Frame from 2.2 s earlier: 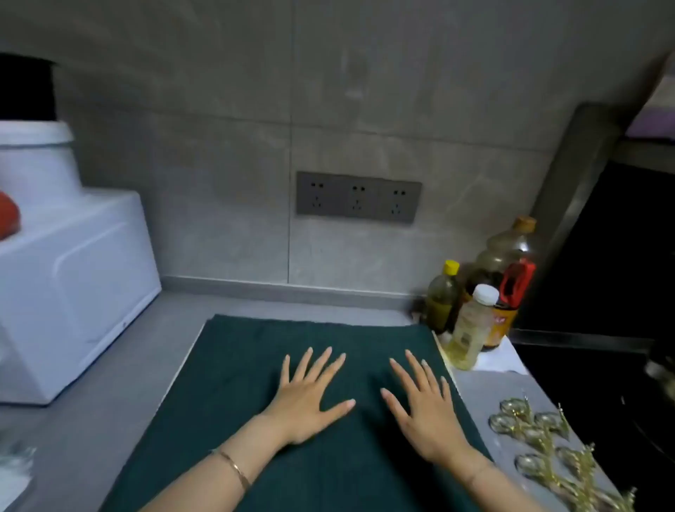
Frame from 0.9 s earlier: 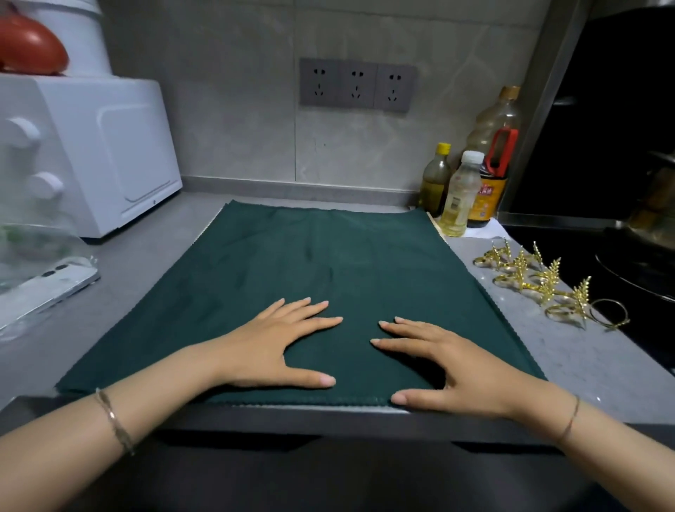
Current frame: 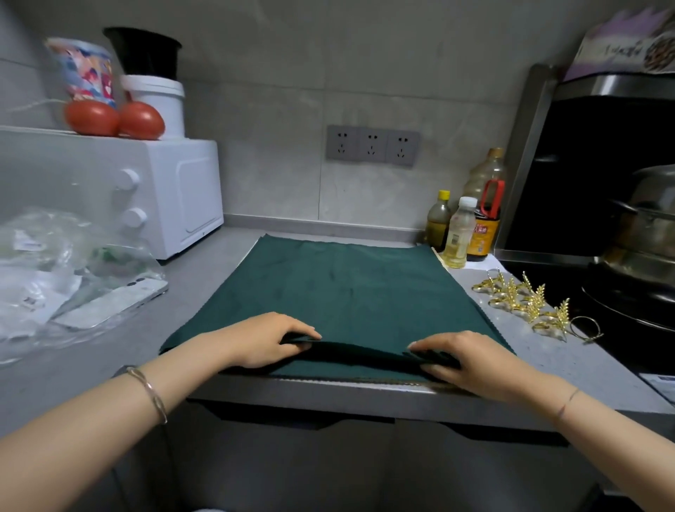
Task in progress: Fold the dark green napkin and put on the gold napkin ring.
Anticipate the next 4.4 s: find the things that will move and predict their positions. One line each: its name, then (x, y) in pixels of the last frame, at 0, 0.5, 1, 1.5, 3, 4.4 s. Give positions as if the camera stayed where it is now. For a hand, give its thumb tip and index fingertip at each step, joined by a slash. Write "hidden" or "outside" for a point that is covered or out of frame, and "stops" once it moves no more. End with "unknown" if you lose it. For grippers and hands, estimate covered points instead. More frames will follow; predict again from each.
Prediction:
dark green napkin: (343, 290) (358, 313) (353, 312) (349, 319) (352, 310) (360, 305)
left hand: (309, 344)/(324, 339) (267, 321)/(257, 337) (297, 267)/(288, 270) (298, 254)/(294, 256) (319, 294)/(307, 275) (300, 289)/(316, 293)
right hand: (421, 364)/(406, 348) (478, 333)/(488, 345) (426, 278)/(438, 280) (412, 272)/(414, 270) (392, 301)/(394, 284) (443, 304)/(423, 296)

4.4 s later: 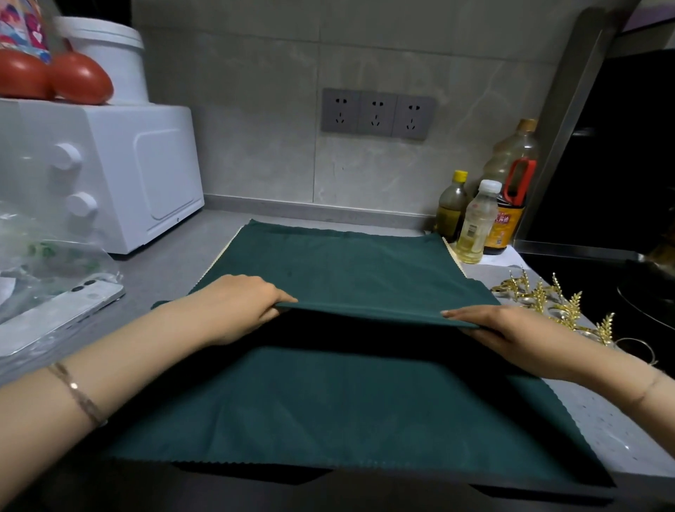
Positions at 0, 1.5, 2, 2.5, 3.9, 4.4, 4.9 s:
dark green napkin: (359, 306) (359, 306) (365, 307) (363, 309) (349, 309) (357, 300) (335, 310)
left hand: (280, 304)/(301, 306) (371, 299)/(363, 280) (360, 297)/(357, 276) (362, 296)/(358, 276) (276, 279)/(260, 257) (324, 281)/(310, 277) (307, 304)/(299, 300)
right hand: (463, 326)/(436, 313) (435, 295)/(437, 288) (378, 292)/(378, 277) (459, 302)/(468, 287) (382, 295)/(389, 276) (341, 317)/(337, 310) (376, 323)/(367, 320)

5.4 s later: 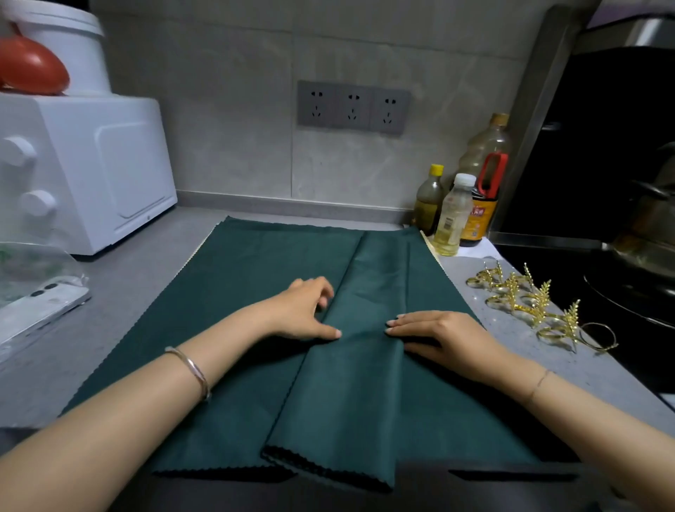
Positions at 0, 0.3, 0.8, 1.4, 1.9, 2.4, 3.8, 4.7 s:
dark green napkin: (364, 322) (360, 340) (372, 250) (378, 269) (383, 286) (389, 295) (396, 327) (390, 298)
left hand: (341, 330)/(336, 301) (386, 315)/(402, 317) (327, 248)/(340, 280) (348, 279)/(339, 286) (355, 302)/(347, 314) (362, 306)/(352, 321) (352, 370)/(398, 333) (369, 311)/(345, 321)
right hand: (401, 345)/(386, 331) (383, 393)/(364, 379) (402, 219)/(391, 214) (393, 241)/(390, 259) (407, 306)/(398, 310) (418, 307)/(433, 323) (431, 377)/(397, 339) (418, 310)/(428, 303)

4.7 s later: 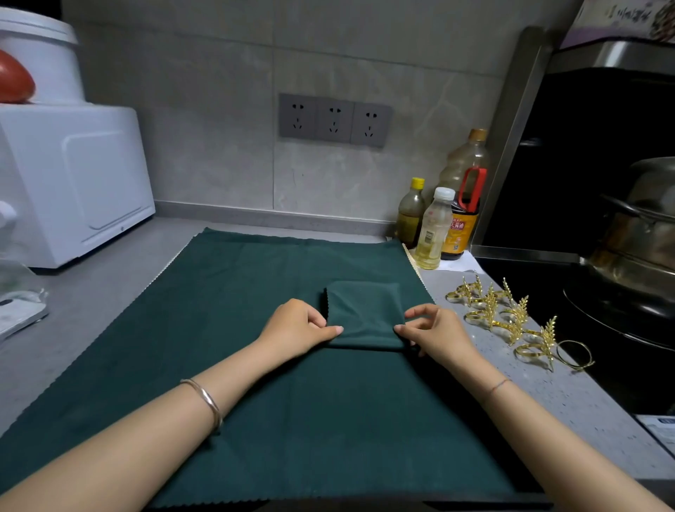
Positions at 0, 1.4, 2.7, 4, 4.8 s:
dark green napkin: (365, 315) (362, 318) (359, 328) (363, 340) (364, 331)
left hand: (343, 328)/(317, 339) (339, 340)/(350, 312) (334, 314)/(325, 294) (347, 350)/(343, 352) (339, 313)/(332, 313)
right hand: (394, 327)/(404, 320) (393, 356)/(376, 317) (389, 324)/(411, 326) (389, 354)/(378, 344) (390, 324)/(394, 325)

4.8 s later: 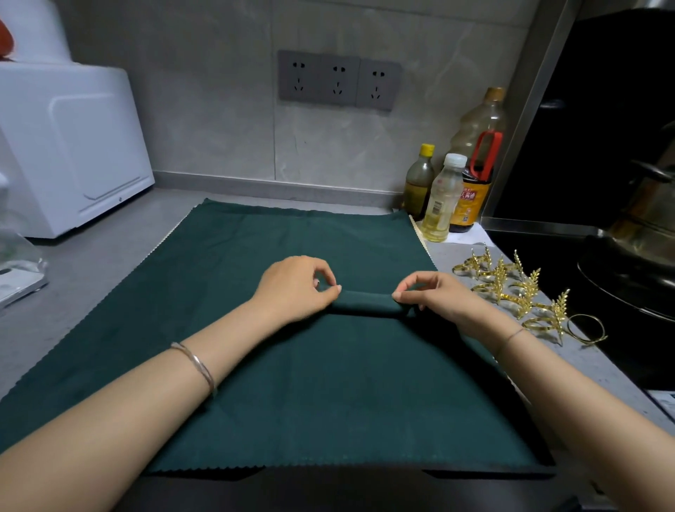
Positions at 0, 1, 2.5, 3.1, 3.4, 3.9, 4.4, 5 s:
dark green napkin: (366, 303) (379, 292) (360, 255) (336, 258) (336, 264) (339, 281) stops
gold leaf napkin ring: (465, 266) (465, 266) (419, 276) (368, 255) (365, 260) (363, 276) (368, 273) (351, 272)
left hand: (340, 284)/(333, 284) (376, 299)/(378, 278) (364, 266)/(368, 240) (340, 267)/(346, 244) (340, 275)/(344, 253) (344, 293)/(342, 284) (337, 295)/(341, 271) (336, 286)/(332, 272)
right hand: (393, 296)/(397, 297) (391, 291)/(390, 291) (403, 287)/(411, 267) (359, 268)/(359, 248) (359, 275)/(361, 253) (358, 291)/(355, 270) (363, 289)/(362, 269) (374, 266)/(389, 271)

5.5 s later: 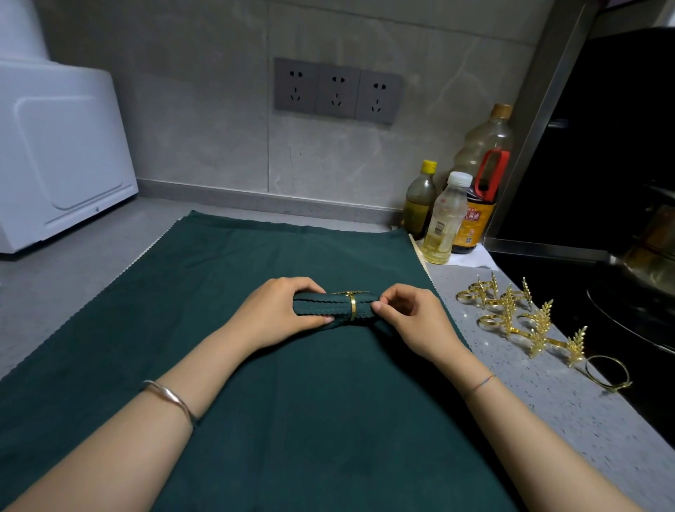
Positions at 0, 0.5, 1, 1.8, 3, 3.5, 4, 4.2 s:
dark green napkin: (336, 306) (335, 310) (345, 317) (339, 316) (344, 314) (333, 216) (324, 211) (326, 211)
gold leaf napkin ring: (352, 303) (353, 309) (358, 316) (339, 314) (350, 310) (336, 216) (325, 208) (327, 208)
left hand: (334, 319)/(328, 302) (328, 324)/(333, 299) (366, 331)/(364, 301) (325, 328)/(322, 310) (314, 319)/(296, 297) (293, 224)/(306, 213) (301, 222)/(309, 215) (311, 223)/(309, 212)
right hand: (372, 304)/(382, 313) (357, 325)/(357, 300) (365, 332)/(366, 311) (365, 318)/(357, 300) (370, 327)/(385, 297) (368, 228)/(373, 220) (353, 219)/(345, 216) (352, 222)/(345, 216)

